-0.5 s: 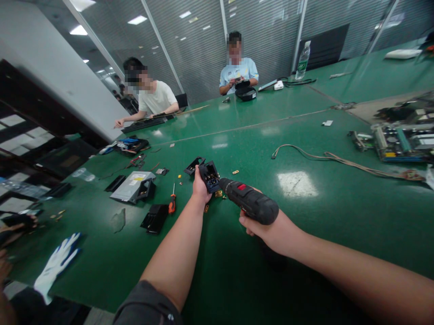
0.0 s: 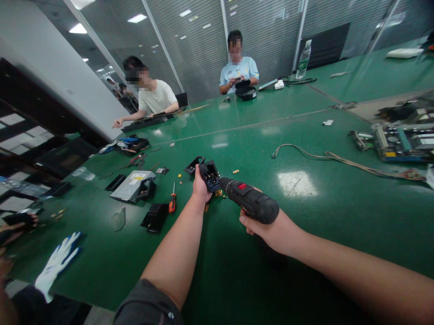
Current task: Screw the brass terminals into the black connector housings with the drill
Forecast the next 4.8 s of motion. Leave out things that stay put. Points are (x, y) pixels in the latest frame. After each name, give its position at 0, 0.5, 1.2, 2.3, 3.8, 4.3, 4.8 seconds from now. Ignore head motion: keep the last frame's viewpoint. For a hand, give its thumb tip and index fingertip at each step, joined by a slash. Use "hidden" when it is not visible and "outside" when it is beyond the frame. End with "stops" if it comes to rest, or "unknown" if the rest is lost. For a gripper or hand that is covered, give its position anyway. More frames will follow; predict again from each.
right hand: (238, 218)/(235, 197) (238, 218)/(236, 199) (238, 219)/(240, 204) (238, 221)/(245, 210) (239, 221)/(242, 204) (240, 221)/(242, 205) (236, 219)/(238, 202)

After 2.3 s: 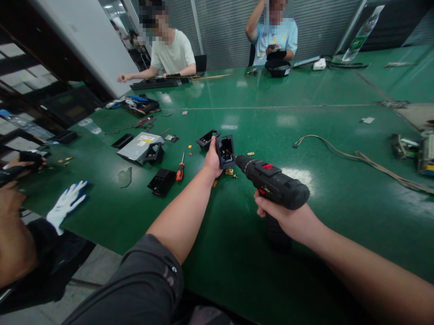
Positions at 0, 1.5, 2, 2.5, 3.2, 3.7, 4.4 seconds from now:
right hand: (251, 200)/(258, 191) (252, 200)/(255, 184) (253, 200)/(256, 185) (249, 197)/(252, 182) stops

